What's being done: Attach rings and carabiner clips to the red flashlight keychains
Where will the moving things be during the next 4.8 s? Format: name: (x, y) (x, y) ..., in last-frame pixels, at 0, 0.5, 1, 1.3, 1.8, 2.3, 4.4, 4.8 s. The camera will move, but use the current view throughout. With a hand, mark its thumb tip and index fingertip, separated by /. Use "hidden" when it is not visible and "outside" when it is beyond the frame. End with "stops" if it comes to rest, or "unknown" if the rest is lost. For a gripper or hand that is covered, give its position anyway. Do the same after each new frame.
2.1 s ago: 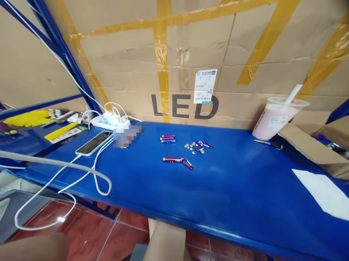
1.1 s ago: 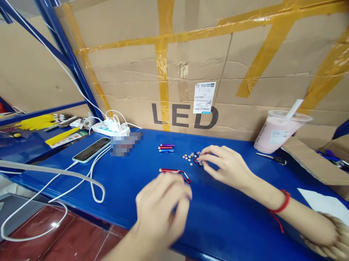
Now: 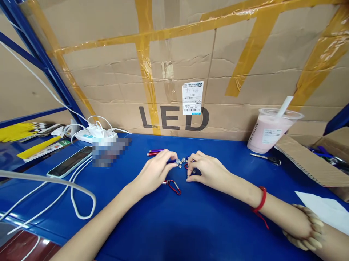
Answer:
blue flashlight body: (172, 162) (176, 165) (174, 165) (172, 164) (172, 165) (165, 156) (187, 173) (169, 163)
left hand: (175, 163)/(176, 161) (178, 167)/(178, 163) (178, 167)/(178, 164) (175, 164)/(177, 162) (176, 168)/(178, 165) (169, 159)/(167, 155) (168, 180)/(175, 167) (149, 165)/(152, 158)
right hand: (187, 180)/(189, 177) (187, 163)/(185, 161) (184, 166)/(179, 166) (185, 171)/(182, 168) (184, 171)/(183, 165) (186, 173)/(180, 169) unknown

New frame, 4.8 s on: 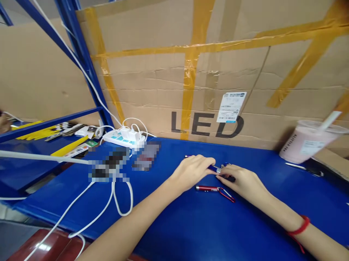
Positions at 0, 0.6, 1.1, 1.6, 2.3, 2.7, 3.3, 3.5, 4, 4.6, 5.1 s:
blue flashlight body: (214, 169) (216, 173) (216, 174) (215, 171) (209, 167) (214, 175) (212, 174) (211, 173) (208, 168) (204, 162) (198, 158)
left hand: (218, 172)/(212, 164) (222, 177)/(217, 170) (221, 178)/(217, 172) (219, 174)/(214, 169) (213, 169)/(210, 166) (216, 177)/(217, 175) (216, 177)/(215, 174) (216, 178)/(215, 174) (213, 171)/(212, 168) (209, 164)/(207, 162) (204, 159)/(201, 155)
right hand: (220, 174)/(219, 176) (228, 179)/(227, 176) (228, 180)/(226, 179) (230, 177)/(229, 175) (224, 175)/(220, 174) (221, 181)/(219, 180) (224, 175)/(221, 173) (222, 178)/(218, 176) (232, 168)/(225, 164) (236, 181)/(236, 177) (245, 182)/(242, 181)

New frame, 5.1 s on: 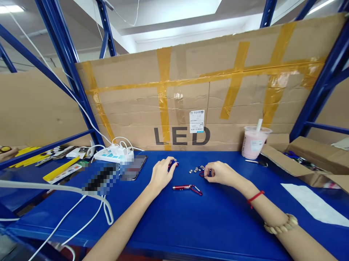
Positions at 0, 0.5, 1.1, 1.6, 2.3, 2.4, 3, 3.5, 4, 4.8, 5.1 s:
blue flashlight body: (172, 163) (165, 161) (160, 161) (171, 165) (184, 172) (184, 170) (164, 161) (177, 165) (192, 158) (192, 172) (194, 178)
left hand: (175, 163)/(175, 161) (170, 160)/(167, 157) (165, 159)/(164, 157) (176, 165)/(175, 163) (183, 173)/(187, 170) (183, 172)/(186, 169) (166, 161)/(166, 159) (178, 169)/(179, 165) (193, 162)/(195, 160) (192, 175)/(195, 173) (193, 180)/(195, 179)
right hand: (208, 178)/(207, 178) (207, 178)/(202, 174) (209, 170)/(207, 167) (204, 169)/(205, 169) (197, 170)/(199, 171) (197, 171)/(197, 172) (195, 176)/(194, 178) (202, 166)/(201, 166) (203, 166)/(199, 166) (197, 171)/(195, 173) (197, 178)/(199, 178)

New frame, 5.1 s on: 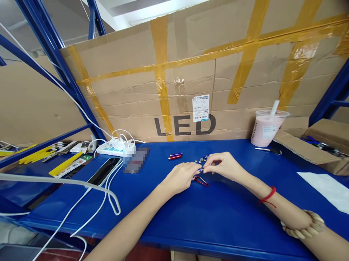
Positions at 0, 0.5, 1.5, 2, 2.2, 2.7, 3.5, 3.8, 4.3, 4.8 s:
blue flashlight body: (198, 170) (199, 174) (197, 165) (193, 161) (195, 161) (195, 164) stops
left hand: (197, 172)/(200, 171) (194, 176)/(197, 177) (191, 167)/(197, 162) (190, 162)/(193, 159) (192, 163)/(195, 160) (194, 164)/(196, 162) (193, 166)/(196, 164) (195, 168)/(197, 166) (196, 170)/(200, 168) (195, 168)/(200, 164)
right hand: (202, 169)/(203, 169) (202, 173)/(205, 179) (196, 166)/(200, 176) (201, 162)/(200, 159) (203, 164)/(201, 161) (202, 165)/(200, 161) (202, 165)/(199, 163) (200, 167)/(200, 167) (199, 168)/(200, 167) (197, 167)/(199, 169)

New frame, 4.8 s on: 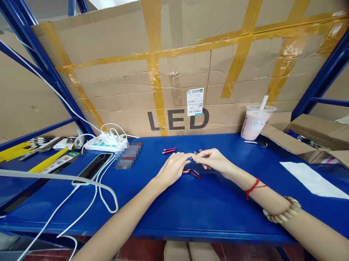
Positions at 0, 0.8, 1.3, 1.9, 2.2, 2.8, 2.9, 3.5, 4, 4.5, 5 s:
left hand: (189, 161)/(194, 157) (187, 158)/(191, 154) (186, 159)/(190, 158) (186, 164)/(189, 164) (188, 165)/(192, 164) (189, 163)/(191, 161) (190, 162)/(193, 159) (190, 161)/(194, 157) (190, 165)/(189, 168) (187, 160)/(191, 158) (187, 157)/(190, 155)
right hand: (191, 160)/(193, 162) (191, 156)/(191, 159) (193, 158)/(191, 157) (194, 159)/(192, 161) (194, 159)/(194, 161) (192, 159)/(193, 162) (192, 158)/(193, 161) (193, 159)/(194, 160) (195, 162)/(198, 169) (189, 157)/(194, 168) (195, 156)/(193, 154)

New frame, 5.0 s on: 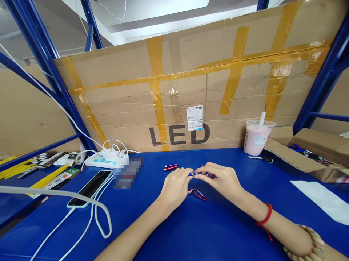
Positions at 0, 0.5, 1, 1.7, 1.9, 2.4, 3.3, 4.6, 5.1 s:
left hand: (189, 175)/(193, 173) (190, 172)/(192, 168) (190, 173)/(193, 169) (190, 175)/(193, 173) (191, 176)/(194, 174) (193, 182)/(197, 180) (193, 182)/(196, 179) (189, 175)/(190, 173) (191, 177)/(192, 175)
right hand: (198, 175)/(196, 172) (201, 174)/(195, 168) (201, 175)/(196, 169) (199, 174)/(196, 172) (199, 173)/(196, 173) (198, 179)/(197, 180) (196, 178)/(197, 180) (196, 178)/(192, 172) (197, 178)/(194, 175)

